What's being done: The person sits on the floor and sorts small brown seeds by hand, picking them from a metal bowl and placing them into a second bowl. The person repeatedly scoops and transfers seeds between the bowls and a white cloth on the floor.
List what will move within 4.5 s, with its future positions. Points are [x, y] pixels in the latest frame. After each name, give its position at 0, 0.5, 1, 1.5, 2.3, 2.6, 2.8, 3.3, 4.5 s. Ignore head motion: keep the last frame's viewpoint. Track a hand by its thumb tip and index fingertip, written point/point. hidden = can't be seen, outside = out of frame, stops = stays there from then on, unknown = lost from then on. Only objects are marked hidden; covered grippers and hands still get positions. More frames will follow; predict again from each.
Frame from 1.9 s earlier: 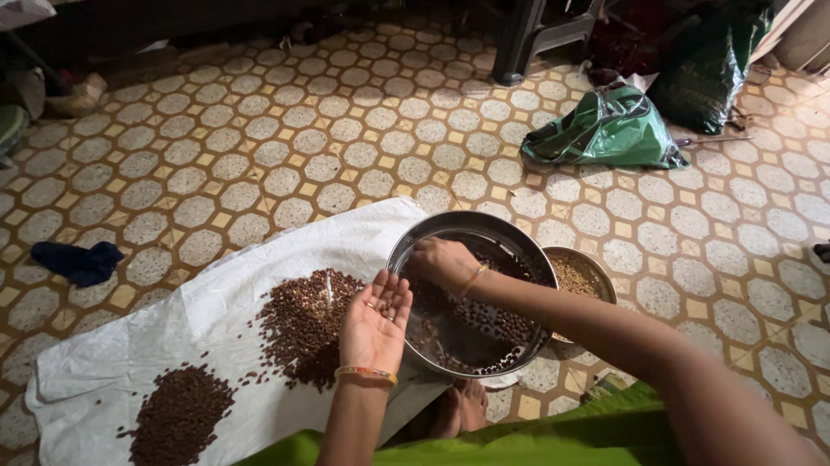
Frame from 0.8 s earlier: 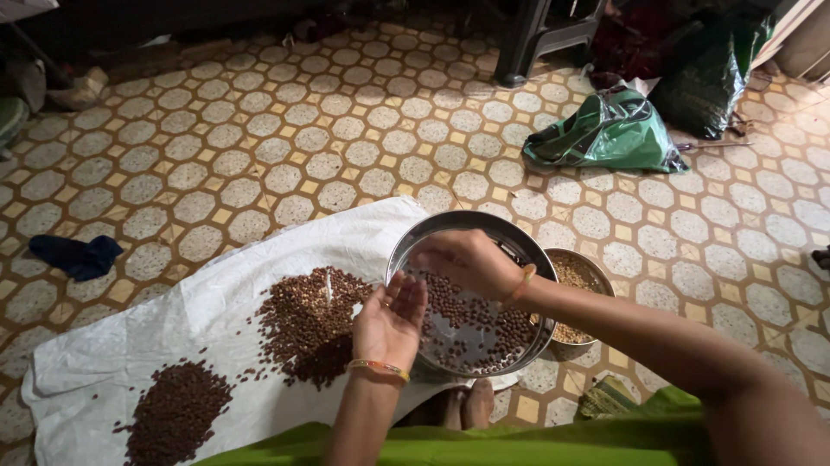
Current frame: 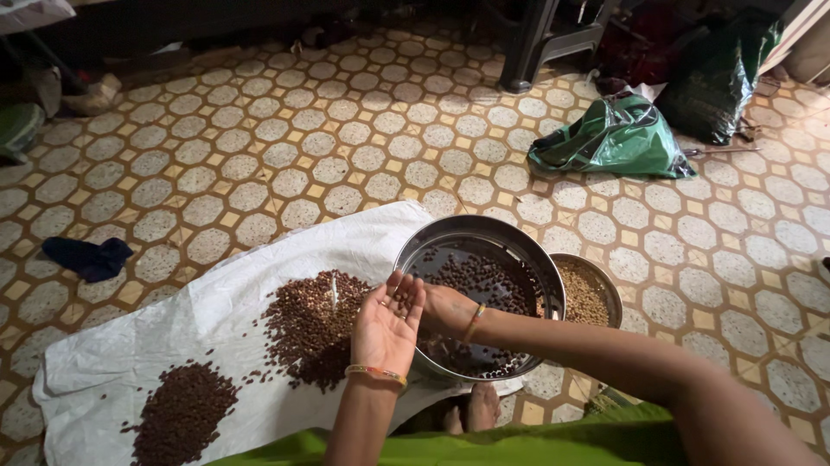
right hand: [416, 315]/[410, 304] [415, 321]/[408, 312] [431, 265]/[431, 261] [444, 309]/[438, 308] [474, 306]/[476, 313] [435, 289]/[430, 278] [434, 292]/[432, 285] [429, 291]/[426, 284] [434, 288]/[432, 274]

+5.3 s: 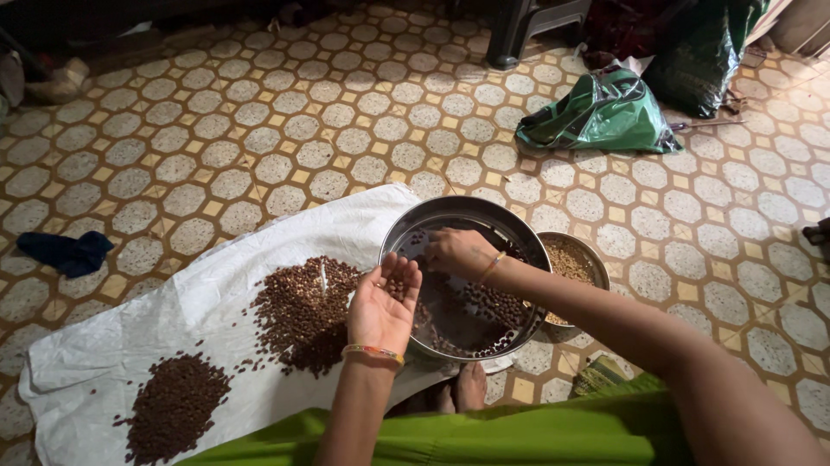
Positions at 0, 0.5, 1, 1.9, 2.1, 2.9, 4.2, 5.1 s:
left hand: [376, 267]/[392, 260] [371, 269]/[385, 259] [377, 271]/[391, 264] [378, 269]/[392, 261] [382, 269]/[396, 261] [384, 272]/[395, 264] [402, 277]/[412, 266] [407, 279]/[417, 269]
right hand: [428, 263]/[433, 257] [412, 258]/[411, 251] [416, 241]/[416, 235] [428, 303]/[426, 297] [428, 300]/[421, 289] [431, 298]/[428, 285] [453, 269]/[443, 261] [444, 260]/[431, 250]

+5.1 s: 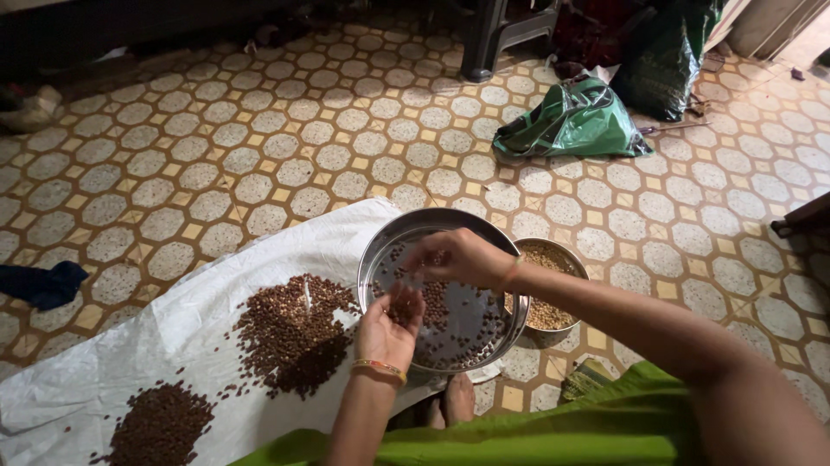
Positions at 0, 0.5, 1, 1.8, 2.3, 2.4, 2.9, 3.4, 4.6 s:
round steel sieve: [444, 290] [444, 290] [444, 290] [444, 290] [444, 290] [444, 290] [444, 290] [444, 290] [462, 221]
left hand: [390, 295]/[400, 285] [380, 288]/[393, 279] [378, 292]/[390, 282] [384, 290]/[396, 280] [393, 295]/[405, 287] [394, 294]/[405, 286] [398, 294]/[411, 283] [395, 290]/[414, 282] [365, 269]/[376, 262]
right hand: [424, 274]/[411, 265] [449, 340]/[427, 288] [431, 246]/[430, 246] [433, 257]/[434, 254] [422, 245]/[423, 240] [418, 254]/[414, 250] [455, 254]/[459, 251] [428, 280]/[424, 272] [536, 204]/[528, 189]

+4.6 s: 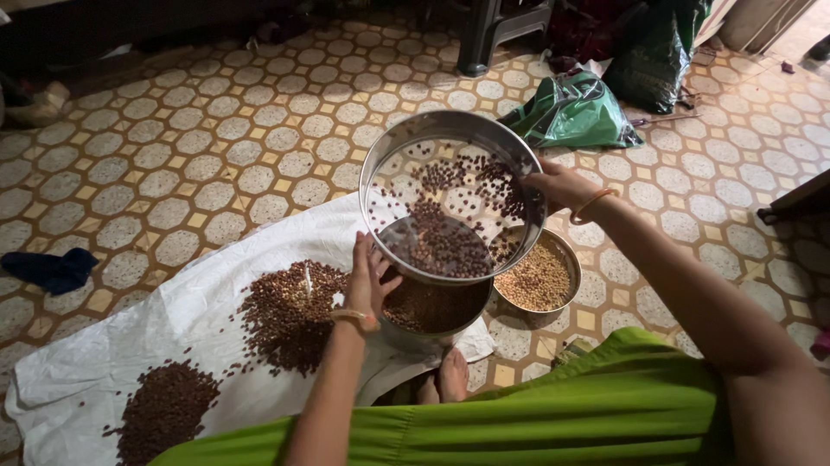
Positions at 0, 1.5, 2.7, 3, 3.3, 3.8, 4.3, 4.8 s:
round steel sieve: [453, 197] [99, 344] [311, 225] [291, 230] [283, 249] [293, 271] [271, 292] [228, 324]
left hand: [360, 238]/[371, 236] [118, 394]/[80, 383] [298, 303]/[267, 274] [268, 283]/[239, 269] [268, 296]/[260, 283] [290, 285]/[267, 276] [208, 291]/[194, 290] [187, 357]/[197, 346]
right hand: [522, 180]/[516, 167] [368, 346]/[347, 317] [332, 275]/[355, 265] [323, 273]/[346, 251] [320, 286]/[337, 263] [324, 313]/[361, 288] [327, 311]/[316, 322] [321, 292]/[309, 304]

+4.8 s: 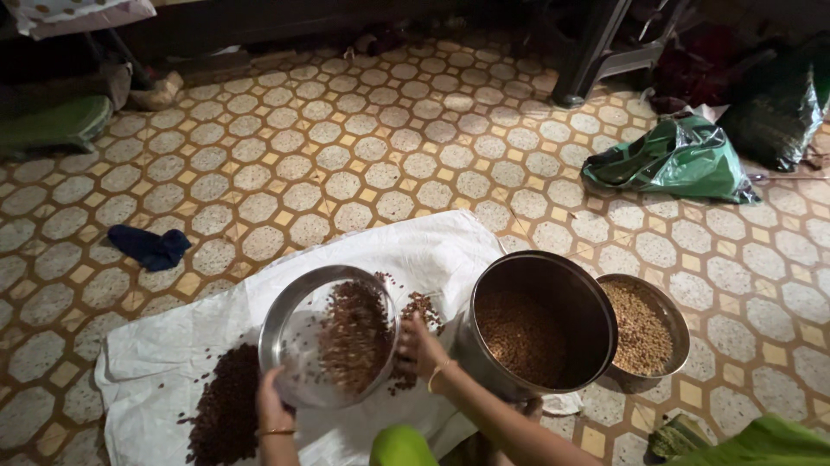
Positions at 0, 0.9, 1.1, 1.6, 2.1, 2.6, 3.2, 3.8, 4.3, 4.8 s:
round steel sieve: [328, 337] [401, 289] [544, 280] [575, 310] [577, 319] stops
small steel bowl of tan seeds: [638, 328] [638, 328] [638, 328] [638, 328] [636, 327] [686, 260] [600, 297] [546, 312] [547, 316] [550, 317]
left hand: [280, 360]/[288, 350] [325, 315]/[316, 276] [442, 308]/[434, 262] [498, 328]/[479, 295] [520, 297]/[472, 258] [572, 326]/[552, 292] [556, 313]/[539, 277] [512, 292]/[513, 293] [518, 303]/[508, 306] [506, 329]/[502, 327]
right hand: [418, 317]/[399, 325] [493, 308]/[494, 295] [646, 293]/[617, 286] [651, 329]/[632, 319] [663, 347]/[673, 365] [729, 293]/[725, 297] [677, 285]/[659, 283] [629, 305]/[631, 282] [645, 305]/[639, 293] [642, 311]/[637, 283]

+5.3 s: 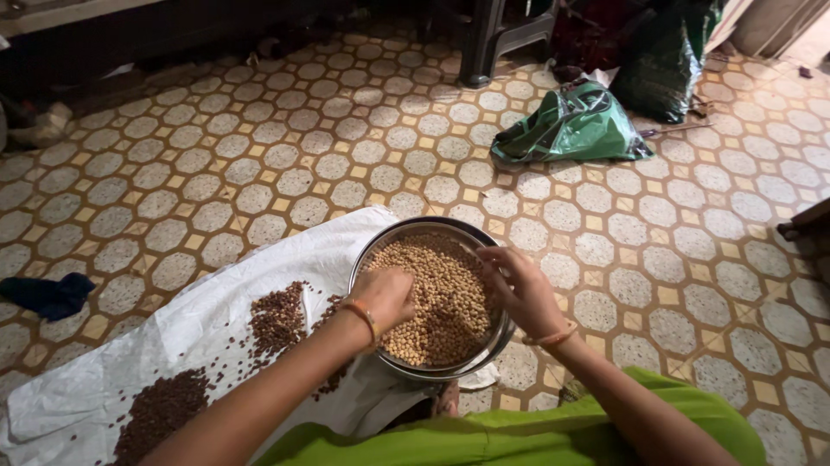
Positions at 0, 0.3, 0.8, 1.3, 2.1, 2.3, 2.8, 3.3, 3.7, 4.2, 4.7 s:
left hand: [409, 309]/[401, 306] [450, 273]/[441, 273] [432, 284]/[427, 276] [432, 267]/[433, 261] [454, 258]/[448, 257] [451, 268]/[446, 265] [444, 250]/[442, 242] [450, 243]/[451, 244] [485, 243]/[480, 239] [459, 281]/[459, 275] [448, 282]/[448, 278]
right hand: [487, 266]/[478, 253] [492, 274]/[475, 274] [503, 266]/[485, 264] [508, 267]/[491, 265] [513, 264]/[492, 259] [517, 263]/[496, 259] [519, 262]/[499, 259] [520, 261]/[500, 257] [520, 259]/[493, 261] [523, 260]/[498, 258] [522, 261]/[501, 259]

